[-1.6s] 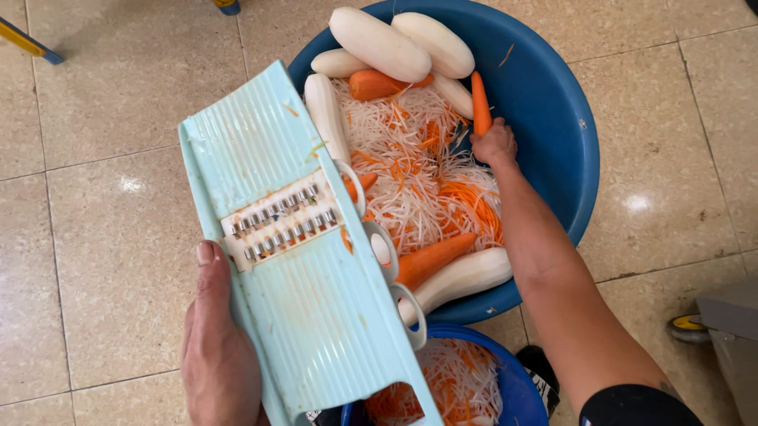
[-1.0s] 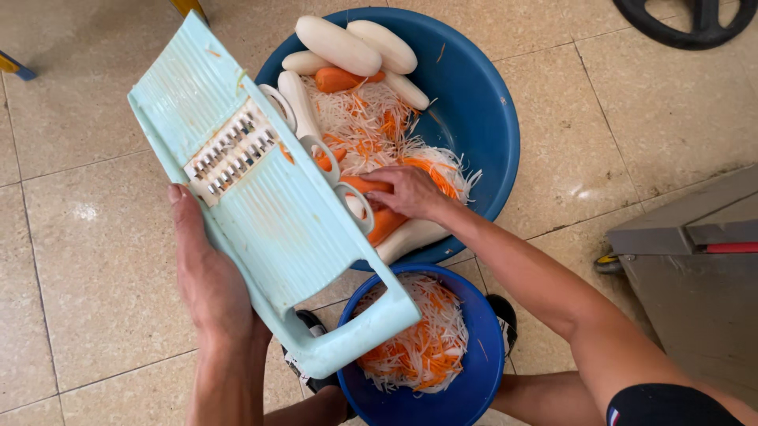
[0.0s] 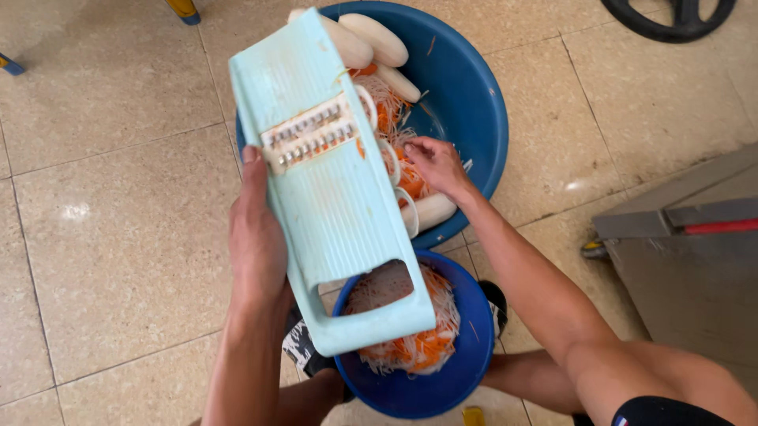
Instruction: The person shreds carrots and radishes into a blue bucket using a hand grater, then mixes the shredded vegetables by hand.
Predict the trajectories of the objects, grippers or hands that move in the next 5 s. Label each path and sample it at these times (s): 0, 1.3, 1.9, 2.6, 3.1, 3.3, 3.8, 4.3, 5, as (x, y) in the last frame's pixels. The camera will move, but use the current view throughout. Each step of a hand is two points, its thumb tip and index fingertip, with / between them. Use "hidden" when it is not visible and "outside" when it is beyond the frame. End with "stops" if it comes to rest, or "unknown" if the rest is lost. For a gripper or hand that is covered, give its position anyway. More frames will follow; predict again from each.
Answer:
light blue hand grater: (328, 180) (354, 198) (328, 230) (333, 172) (335, 175) (343, 183) (379, 208) (400, 208) (383, 205)
handful of shredded carrot and radish: hidden (397, 305) (418, 326) (445, 128) (421, 138) hidden hidden hidden hidden
left hand: (254, 152)/(283, 136) (263, 176)/(324, 170) (223, 211)/(290, 183) (243, 149)/(289, 130) (250, 149)/(293, 122) (254, 168)/(301, 132) (286, 183)/(343, 159) (307, 172)/(366, 173) (286, 169)/(335, 158)
right hand: (404, 147)/(400, 143) (397, 277)/(391, 259) (407, 310)/(402, 277) (435, 105)/(427, 107) (434, 150)/(427, 143) (378, 280)/(373, 259) (401, 347)/(359, 297) (383, 319)/(368, 290) (398, 328)/(390, 286)

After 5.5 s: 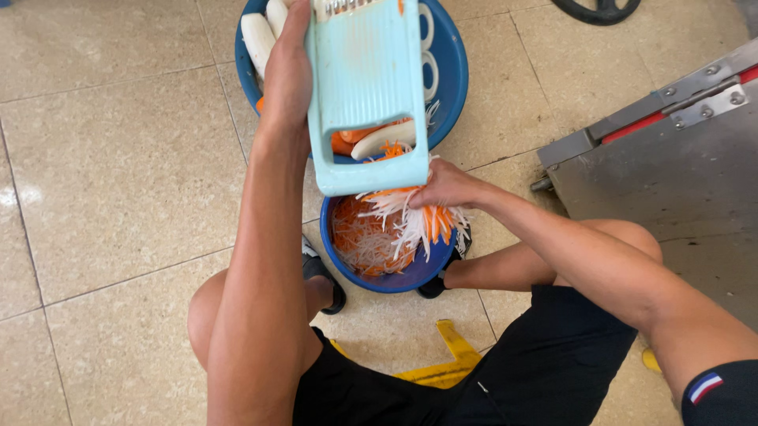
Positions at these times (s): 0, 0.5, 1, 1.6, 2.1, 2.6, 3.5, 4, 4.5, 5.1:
light blue hand grater: (364, 47) (355, 31) (370, 38) (386, 58) (400, 59) (397, 54) (346, 37) (333, 14) (344, 25) (382, 59)
handful of shredded carrot and radish: (412, 204) (421, 61) (420, 85) hidden hidden hidden hidden hidden hidden hidden
handful of shredded carrot and radish: hidden hidden hidden hidden hidden (377, 247) (393, 217) (423, 68) (410, 88) hidden
left hand: (300, 7)/outside outside outside/(336, 4) (322, 19)/(355, 31) (332, 16)/(364, 34) (329, 6)/(361, 22) outside/(318, 3) outside outside (309, 16)/(345, 32)
right hand: (409, 203)/(404, 165) (415, 73)/(414, 58) (424, 56)/(420, 49) (359, 226)/(359, 204) (347, 236)/(350, 199) (353, 224)/(352, 202) (389, 216)/(391, 176) (402, 67)/(419, 36) (391, 75)/(387, 71) (369, 221)/(369, 222)

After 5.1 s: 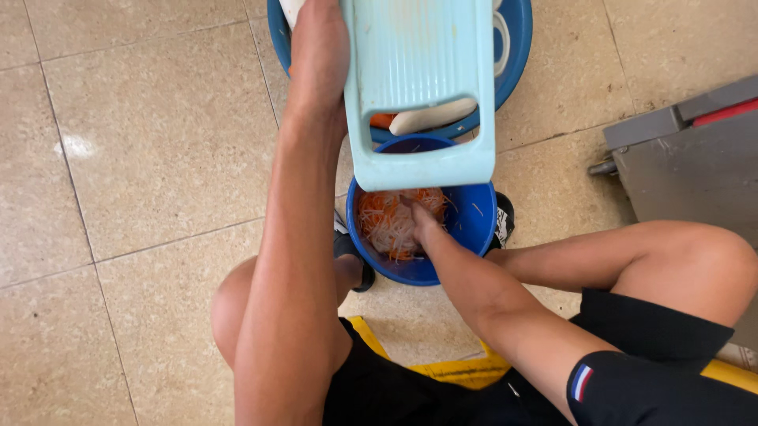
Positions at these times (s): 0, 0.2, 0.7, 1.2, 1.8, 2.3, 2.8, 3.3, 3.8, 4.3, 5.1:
light blue hand grater: (418, 33) (419, 30) (424, 31) (427, 27) (418, 35) (383, 8) outside outside (412, 26) (430, 34) (432, 40)
handful of shredded carrot and radish: hidden hidden hidden (404, 233) (407, 220) (432, 188) (480, 2) (471, 45) hidden hidden hidden
left hand: outside outside/(372, 1) outside/(380, 1) outside outside outside outside outside outside outside/(382, 3) outside/(386, 5)
right hand: (398, 198)/(398, 198) (376, 194)/(390, 184) (367, 210)/(373, 186) (373, 209)/(376, 184) (397, 214)/(412, 178) (418, 173)/(422, 140) (456, 10)/outside (453, 18)/(455, 14) (398, 191)/(396, 179) (388, 225)/(386, 208) (380, 229)/(386, 197)

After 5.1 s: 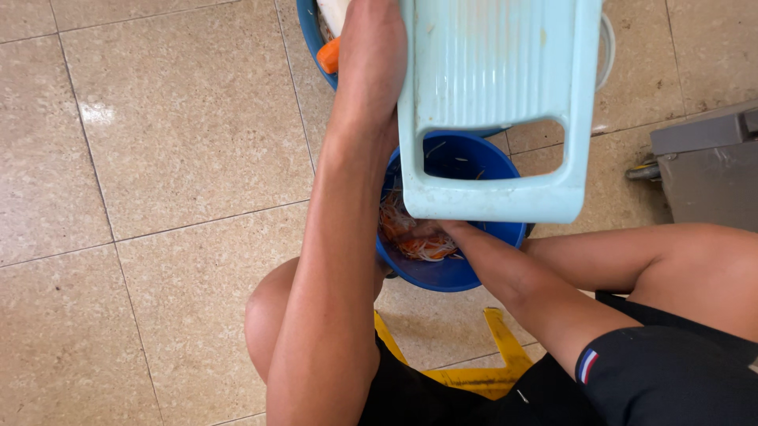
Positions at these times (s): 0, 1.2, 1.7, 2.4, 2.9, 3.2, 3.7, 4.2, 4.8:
light blue hand grater: (499, 38) (456, 24) outside outside outside (468, 77) (458, 188) (463, 206) (465, 210)
handful of shredded carrot and radish: (418, 232) (443, 208) (490, 215) outside (515, 19) (515, 19) hidden hidden hidden
left hand: outside outside outside outside outside (420, 45)/(432, 72) (436, 164)/(427, 175) (438, 175)/(422, 185) outside
right hand: (400, 224)/(407, 189) (434, 198)/(424, 195) (476, 194)/(454, 190) (455, 11)/outside (481, 12)/outside (506, 49)/(514, 41) (533, 72)/(521, 39) (538, 66)/(519, 29) (574, 48)/(564, 13)

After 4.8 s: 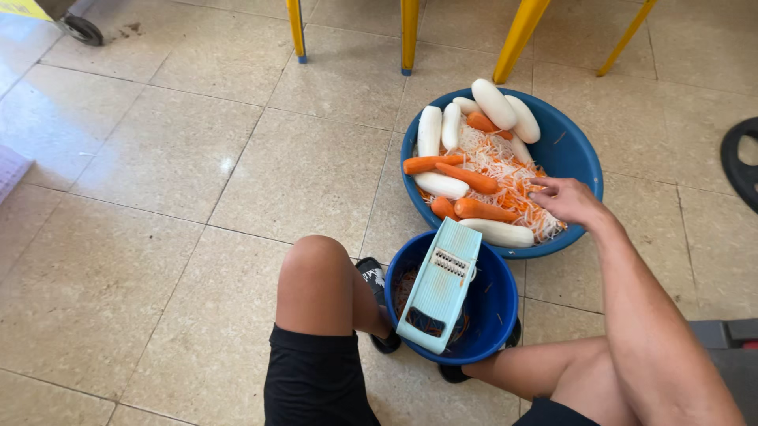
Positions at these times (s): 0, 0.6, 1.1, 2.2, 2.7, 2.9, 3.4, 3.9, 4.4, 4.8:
light blue hand grater: (441, 283) (441, 283) (441, 283) (427, 271) (436, 271) stops
cut piece of white radish: (442, 186) (442, 186) (430, 178) (495, 208) (428, 264) (426, 265) (439, 215) (437, 223) (435, 244) (444, 201)
left hand: (641, 307)/(664, 346) (626, 281)/(658, 337) (436, 196)/(438, 204) (420, 246)/(412, 259) (417, 243)/(424, 263) (418, 241)/(425, 264) stops
right hand: (530, 198)/(529, 181) (480, 215)/(484, 201) (448, 187)/(452, 178) (523, 208)/(495, 212) (428, 282)/(448, 258) (426, 278)/(447, 254) (441, 227)/(461, 209) (440, 238)/(457, 219) (435, 263)/(453, 243) (444, 218)/(462, 200)

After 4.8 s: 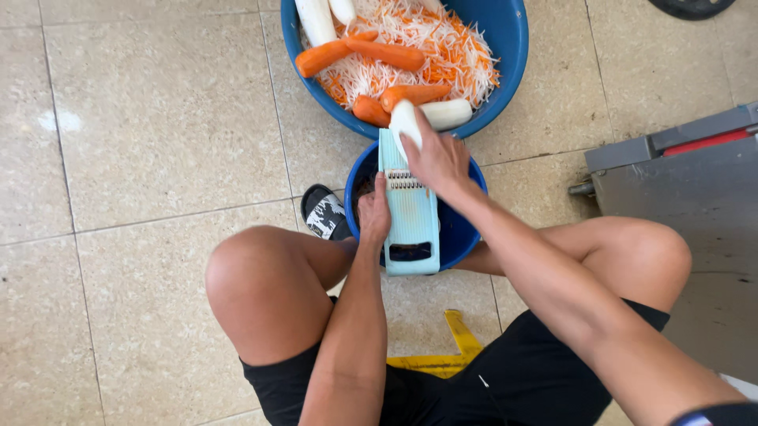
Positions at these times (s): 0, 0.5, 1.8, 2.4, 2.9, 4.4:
cut piece of white radish: (406, 128) (403, 151) (405, 166) (402, 127) (403, 136) (406, 141)
right hand: (406, 143)/(418, 112) (402, 162)/(413, 131) (402, 178)/(414, 149) (398, 138)/(410, 110) (402, 146)/(412, 119) (407, 151)/(415, 126)

